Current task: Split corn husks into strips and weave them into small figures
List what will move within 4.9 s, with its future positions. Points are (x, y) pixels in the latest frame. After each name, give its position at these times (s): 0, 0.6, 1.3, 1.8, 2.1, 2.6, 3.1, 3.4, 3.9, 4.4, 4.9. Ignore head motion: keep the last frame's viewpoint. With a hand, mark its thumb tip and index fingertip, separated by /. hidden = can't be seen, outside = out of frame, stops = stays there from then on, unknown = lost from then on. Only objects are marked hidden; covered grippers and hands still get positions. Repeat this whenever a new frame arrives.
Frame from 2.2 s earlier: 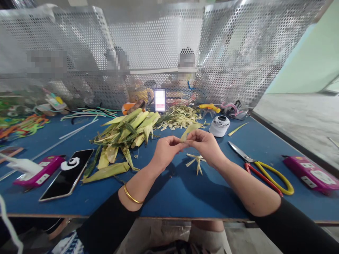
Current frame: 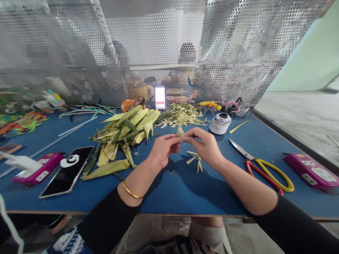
pale green corn husk piece: (181, 131) (181, 131) (189, 131) (187, 130) (182, 131) (181, 132) (189, 130) (188, 130) (181, 131) (181, 132) (184, 132)
right hand: (186, 137)/(185, 141) (185, 137)/(185, 142) (187, 139)/(187, 139) (184, 139)/(190, 136) (185, 138)/(185, 139) (184, 138)/(182, 142) (187, 138)/(188, 140) (186, 137)/(187, 139) (185, 138)/(181, 140) (186, 136)/(184, 141) (186, 137)/(188, 139)

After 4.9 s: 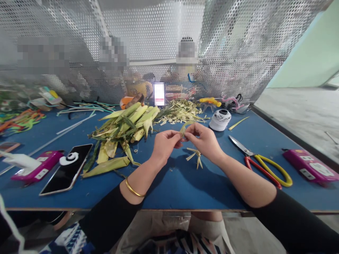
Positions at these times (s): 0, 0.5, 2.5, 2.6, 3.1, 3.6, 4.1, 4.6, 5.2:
pale green corn husk piece: (183, 129) (184, 129) (203, 133) (202, 135) (200, 132) (176, 119) (179, 128) (183, 131) (184, 131)
left hand: (183, 135)/(184, 137) (186, 135)/(184, 137) (190, 140)/(195, 142) (190, 141)/(196, 143) (188, 139)/(192, 143) (173, 125)/(176, 128) (181, 132)/(181, 137) (185, 137)/(183, 140) (185, 137)/(184, 141)
right hand: (185, 134)/(188, 136) (185, 134)/(185, 134) (137, 158)/(132, 146) (138, 160)/(135, 147) (140, 163)/(136, 149) (169, 147)/(165, 146) (188, 135)/(185, 125) (187, 136)/(185, 139) (187, 137)/(186, 139)

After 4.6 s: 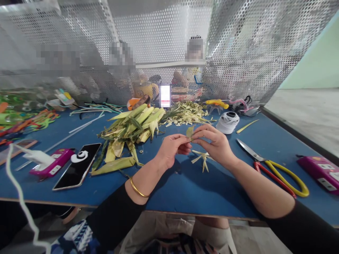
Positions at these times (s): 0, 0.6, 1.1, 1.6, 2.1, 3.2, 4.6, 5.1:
right hand: (193, 138)/(191, 141) (193, 139)/(192, 141) (193, 139)/(195, 142) (193, 138)/(194, 140) (193, 138)/(193, 142) (193, 138)/(195, 141) (194, 138)/(196, 132) (194, 139)/(195, 141)

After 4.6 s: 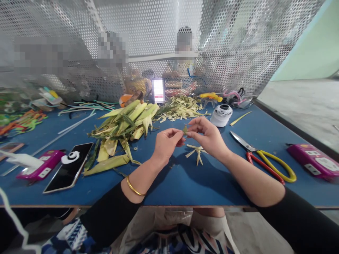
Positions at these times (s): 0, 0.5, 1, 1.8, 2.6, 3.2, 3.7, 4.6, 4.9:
pale green corn husk piece: (185, 131) (185, 132) (186, 133) (180, 130) (176, 127) (171, 126) (174, 127) stops
red and yellow scissors: (252, 150) (252, 150) (252, 150) (252, 150) (244, 143) (195, 134) (194, 137) (196, 134) (199, 135)
left hand: (183, 133)/(184, 136) (184, 133)/(184, 134) (186, 131)/(185, 135) (179, 128)/(178, 132) (176, 125)/(175, 129) (172, 123)/(171, 128) (177, 125)/(175, 130) (176, 125)/(174, 126) (178, 128)/(178, 128)
right hand: (187, 133)/(189, 127) (187, 133)/(188, 136) (187, 134)/(189, 135) (211, 136)/(209, 132) (244, 159)/(237, 142) (193, 148)/(191, 136) (191, 148)/(189, 138) (194, 148)/(192, 134) (199, 148)/(195, 133)

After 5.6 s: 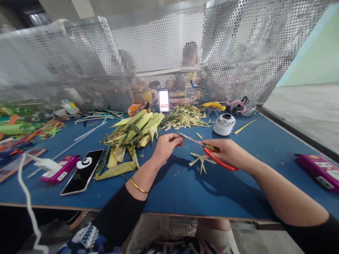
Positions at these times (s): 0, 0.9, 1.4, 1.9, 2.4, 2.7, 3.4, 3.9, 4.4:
pale green corn husk piece: (180, 137) (180, 137) (179, 136) (177, 135) (176, 137) (178, 137) (180, 137) (167, 126) (189, 143)
red and yellow scissors: (203, 145) (205, 138) (203, 141) (198, 145) (196, 146) (195, 146) (214, 140) (232, 152) (238, 155)
left hand: (183, 139)/(184, 141) (181, 134)/(180, 134) (182, 134)/(179, 136) (175, 135)/(172, 135) (175, 137)/(174, 137) (178, 140)/(177, 137) (180, 137)/(177, 136) (167, 127)/(162, 126) (189, 143)/(186, 141)
right hand: (201, 155)/(200, 151) (201, 148)/(201, 139) (198, 152)/(199, 141) (196, 157)/(196, 143) (195, 156)/(194, 146) (194, 156)/(194, 147) (213, 145)/(215, 139) (239, 159)/(238, 155) (189, 145)/(188, 144)

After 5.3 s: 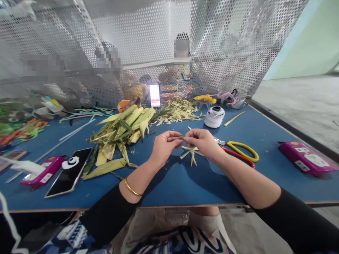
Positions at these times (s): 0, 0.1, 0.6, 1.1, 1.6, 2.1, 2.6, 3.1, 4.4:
star-shaped husk figure: (192, 151) (192, 151) (192, 151) (192, 151) (192, 152) (184, 132) (181, 138) (181, 140) (183, 141)
left hand: (183, 142)/(181, 136) (183, 142)/(181, 136) (182, 139)/(181, 140) (184, 139)/(181, 136) (187, 156)/(186, 158) (173, 131)/(177, 137) (180, 135)/(182, 140) (182, 139)/(182, 140) (186, 142)/(186, 141)
right hand: (183, 139)/(185, 142) (183, 139)/(185, 142) (184, 142)/(186, 142) (185, 142)/(189, 147) (197, 152)/(199, 154) (188, 137)/(190, 142) (184, 142)/(186, 146) (187, 137)/(189, 141) (187, 138)/(188, 144)

